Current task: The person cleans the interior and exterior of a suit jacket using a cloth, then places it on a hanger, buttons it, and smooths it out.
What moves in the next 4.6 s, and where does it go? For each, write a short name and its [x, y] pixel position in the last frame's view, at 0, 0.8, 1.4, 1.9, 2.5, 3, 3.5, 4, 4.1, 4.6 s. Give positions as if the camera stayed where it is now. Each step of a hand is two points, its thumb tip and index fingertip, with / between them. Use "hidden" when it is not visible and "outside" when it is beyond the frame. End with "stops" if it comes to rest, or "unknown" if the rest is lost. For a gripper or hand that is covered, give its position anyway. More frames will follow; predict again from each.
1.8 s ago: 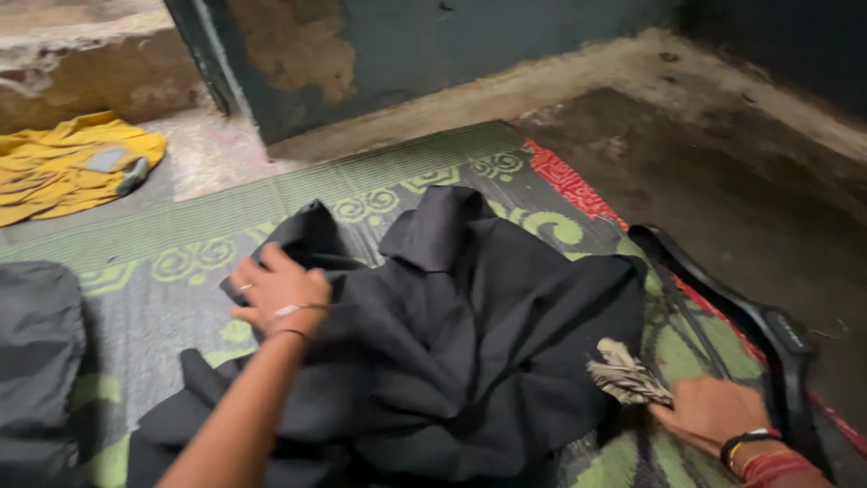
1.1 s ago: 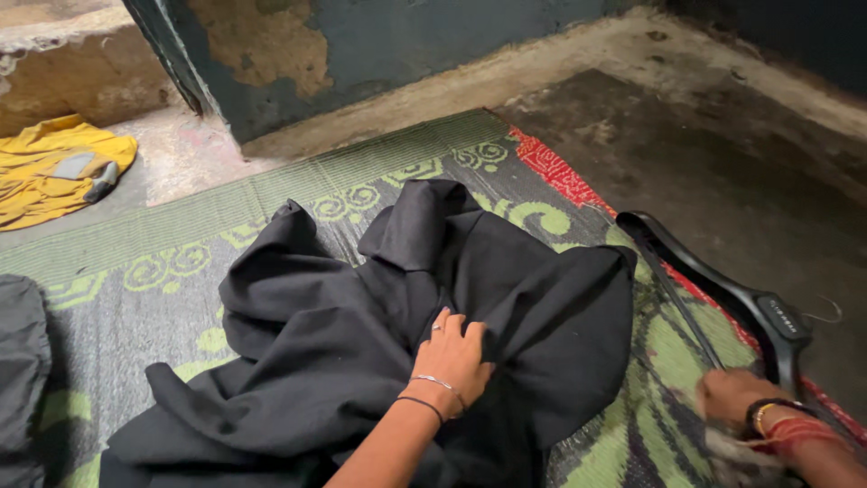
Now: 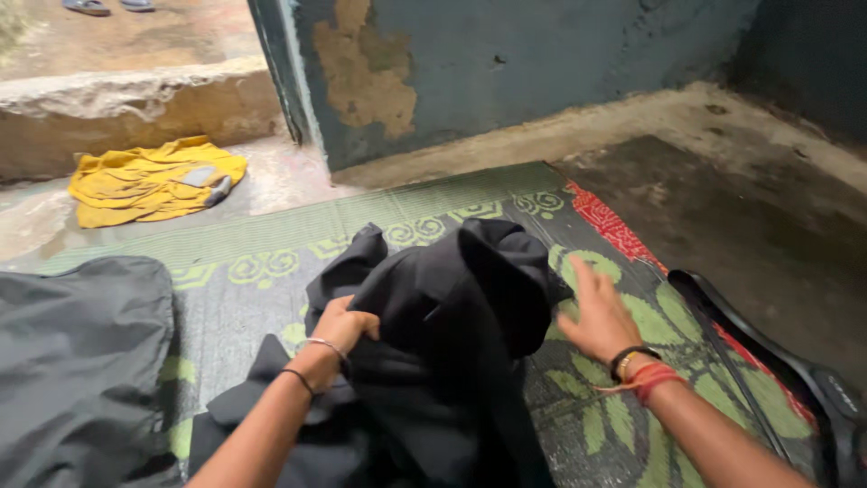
black suit jacket: [427, 352] [372, 366] [333, 271] [324, 99] outside [428, 211] [417, 331] [436, 353] [435, 353] [449, 357]
left hand: [375, 329]/[378, 321] [271, 359]/[280, 346] [192, 238]/[195, 202] outside outside [226, 97]/[229, 75] [353, 309]/[342, 277] [418, 433]/[349, 373] [428, 448]/[360, 380] [344, 395]/[364, 360]
right hand: [561, 314]/[576, 254] [483, 303]/[461, 259] [481, 118]/[494, 113] outside outside [568, 41]/[575, 34] [490, 239]/[491, 231] [540, 361]/[601, 349] [536, 373]/[604, 343] [618, 319]/[601, 292]

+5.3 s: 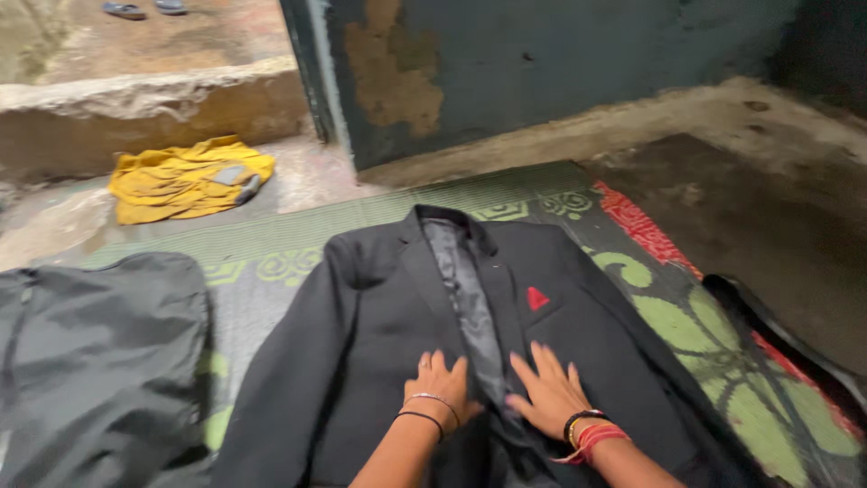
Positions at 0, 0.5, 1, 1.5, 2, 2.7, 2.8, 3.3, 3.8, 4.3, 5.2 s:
black suit jacket: [467, 373] [485, 375] [485, 375] [485, 375] [485, 375] [485, 375] [485, 375] [484, 356] [468, 351] [469, 342] [466, 324]
black plastic hanger: [833, 380] [833, 380] outside outside [558, 212] [485, 273] [489, 266] [602, 230] [608, 208] [506, 208] [439, 203]
left hand: [483, 411]/[465, 359] [736, 422]/[729, 361] outside/[842, 440] [798, 333]/[739, 279] [431, 267]/[394, 219] [437, 333]/[419, 314] [436, 330]/[417, 313] [454, 326]/[429, 324] [419, 321]/[403, 315] [330, 285]/[324, 277] [406, 303]/[401, 284]
right hand: [517, 403]/[521, 355] [743, 415]/[793, 387] outside [800, 335]/[856, 324] [587, 297]/[593, 289] [584, 336]/[591, 308] [575, 333]/[586, 292] [648, 325]/[672, 302] [655, 316]/[681, 292] [586, 292]/[609, 269] [522, 279]/[541, 257]

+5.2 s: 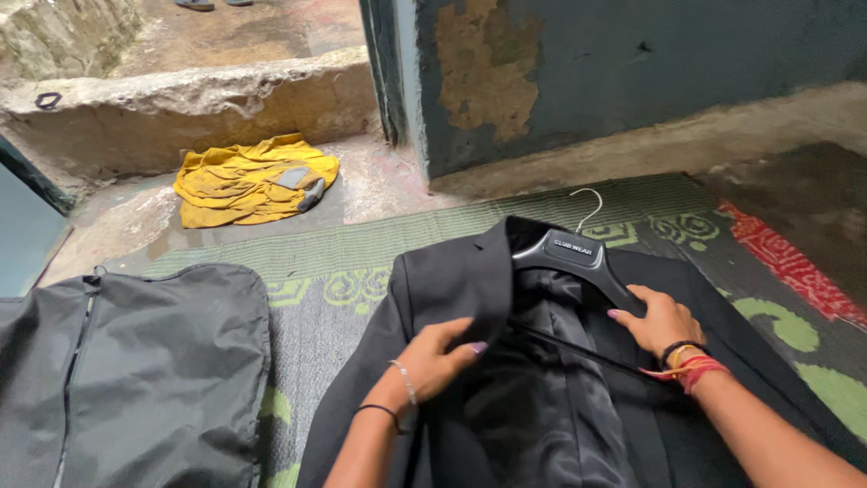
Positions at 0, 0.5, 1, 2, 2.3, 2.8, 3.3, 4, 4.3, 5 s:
black suit jacket: [555, 380] [548, 371] [531, 379] [549, 370] [564, 357] [561, 355] [542, 356] [539, 357] [538, 353] [551, 336]
black plastic hanger: [570, 252] [523, 251] [535, 249] [539, 247] [523, 245] [537, 253] [540, 242] [547, 231] stops
left hand: [480, 348]/[471, 321] [482, 357]/[454, 318] [584, 340]/[581, 340] [617, 343]/[586, 334] [596, 311]/[573, 309] [547, 322]/[546, 323] [550, 313]/[548, 313] [535, 338]/[527, 283] [539, 368]/[508, 303] [554, 355]/[533, 299]
right hand: [609, 315]/[631, 288] [563, 310]/[576, 283] [632, 297]/[618, 294] [702, 280]/[694, 270] [678, 316]/[674, 299] [621, 337]/[621, 319] [587, 378]/[588, 346] [578, 377]/[587, 335] [570, 343]/[578, 314] [546, 310]/[548, 299]

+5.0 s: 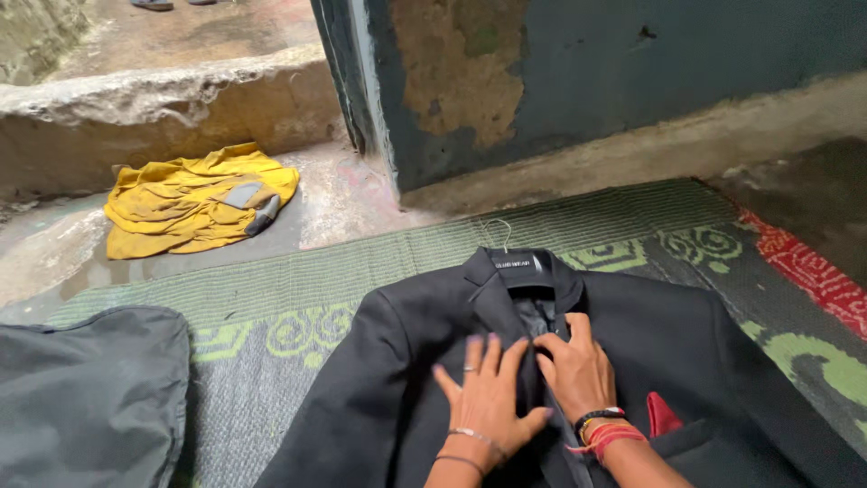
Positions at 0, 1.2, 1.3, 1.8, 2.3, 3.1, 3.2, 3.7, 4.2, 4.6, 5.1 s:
black suit jacket: [542, 386] [539, 455] [545, 463] [560, 461] outside [545, 449] [545, 449] [545, 425] [532, 418] [518, 409] [524, 436]
left hand: [545, 421]/[519, 346] outside/[548, 487] outside outside outside [484, 414]/[448, 347] [464, 397]/[418, 327] [531, 405]/[477, 365] [548, 423]/[521, 382] [525, 378]/[499, 339] outside/[532, 448]
right hand: [536, 356]/[538, 342] outside outside outside outside [591, 405]/[640, 336] [567, 385]/[630, 316] [552, 381]/[600, 341] [575, 367]/[591, 355] [562, 337]/[588, 302] [562, 470]/[572, 413]

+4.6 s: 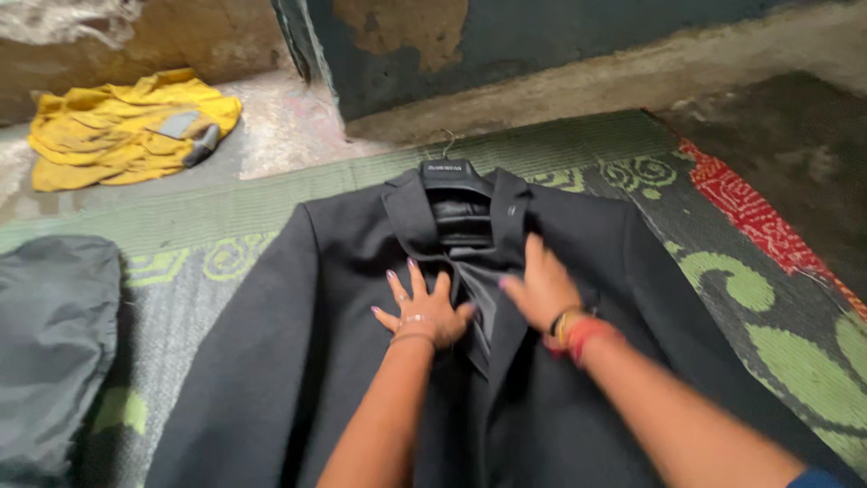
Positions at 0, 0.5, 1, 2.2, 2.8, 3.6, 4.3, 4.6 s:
black suit jacket: [467, 346] [472, 369] [472, 369] [437, 400] [530, 407] [505, 406] [512, 399] [516, 404]
left hand: [468, 314]/[448, 279] [494, 437]/[468, 374] [486, 459]/[471, 393] outside/[637, 453] outside outside outside outside
right hand: [506, 277]/[533, 243] [496, 392]/[509, 343] outside/[538, 430] [756, 410]/[767, 413] outside outside/[680, 468] outside outside

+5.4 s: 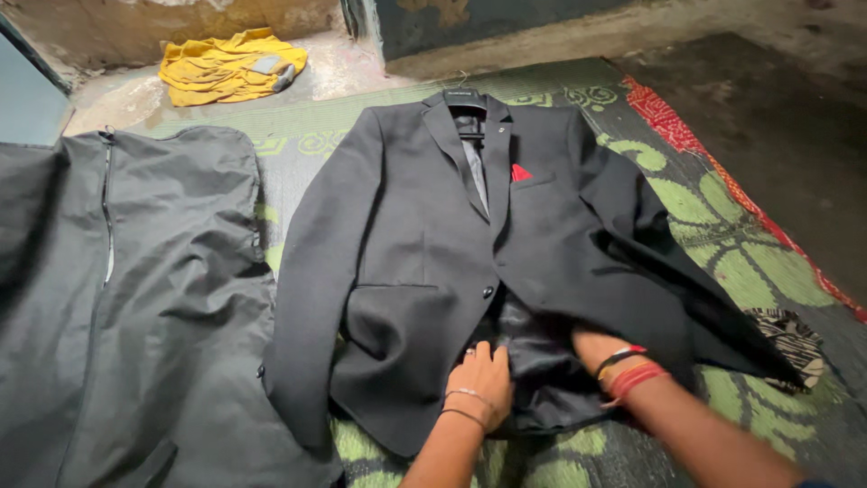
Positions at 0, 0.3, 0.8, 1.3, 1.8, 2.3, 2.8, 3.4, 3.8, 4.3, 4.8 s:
left hand: [506, 387]/[502, 355] [441, 342]/[439, 316] [435, 297]/[435, 286] [497, 369]/[478, 348] [488, 307]/[484, 294] [498, 306]/[485, 302] [498, 304]/[490, 302] [493, 307]/[489, 307] [491, 293]/[489, 294] [496, 293]/[492, 294] [499, 285]/[495, 286]
right hand: [578, 321]/[575, 303] [487, 394]/[488, 353] [441, 397]/[436, 389] [529, 355]/[542, 306] [513, 321]/[520, 294] [536, 291]/[532, 294] [513, 288]/[523, 261] [519, 293]/[523, 275] [512, 304]/[517, 296] [502, 303]/[511, 293] [502, 297]/[518, 287]

